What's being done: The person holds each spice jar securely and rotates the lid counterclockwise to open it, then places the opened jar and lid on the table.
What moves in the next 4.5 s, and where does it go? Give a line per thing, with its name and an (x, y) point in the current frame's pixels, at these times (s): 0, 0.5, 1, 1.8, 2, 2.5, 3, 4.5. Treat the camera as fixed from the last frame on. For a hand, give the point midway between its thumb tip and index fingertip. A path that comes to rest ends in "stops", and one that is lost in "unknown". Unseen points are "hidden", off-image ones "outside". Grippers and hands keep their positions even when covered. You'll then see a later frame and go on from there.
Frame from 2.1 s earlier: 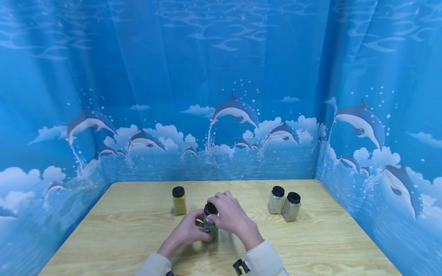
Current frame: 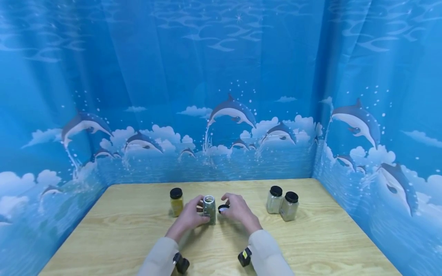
glass jar of green herbs: (209, 210) (208, 203) (207, 200) stops
glass jar of yellow spice: (177, 204) (177, 204) (177, 204) (177, 204) (177, 204) (177, 204) (177, 204) (184, 212)
left hand: (209, 212) (207, 204) (206, 201) (204, 197) (202, 192) (179, 186) (172, 202) (182, 214)
right hand: (220, 206) (221, 206) (221, 205) (218, 202) (218, 199) (217, 187) (208, 189) (204, 195)

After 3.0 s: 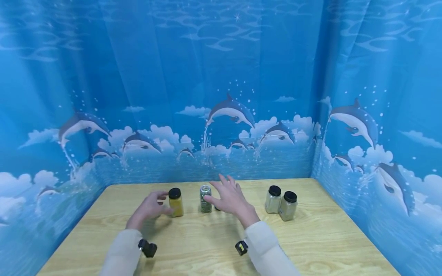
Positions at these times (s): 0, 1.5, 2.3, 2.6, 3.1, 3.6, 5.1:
glass jar of yellow spice: (176, 205) (182, 212) (195, 223) (198, 226) stops
black lid of the yellow spice jar: (175, 192) (180, 200) (194, 210) (198, 213) stops
left hand: (170, 202) (180, 214) (193, 226) (197, 228) (198, 228) (200, 229) (201, 226)
right hand: (206, 189) (203, 195) (204, 204) (202, 205) (196, 207) (196, 213) (197, 215)

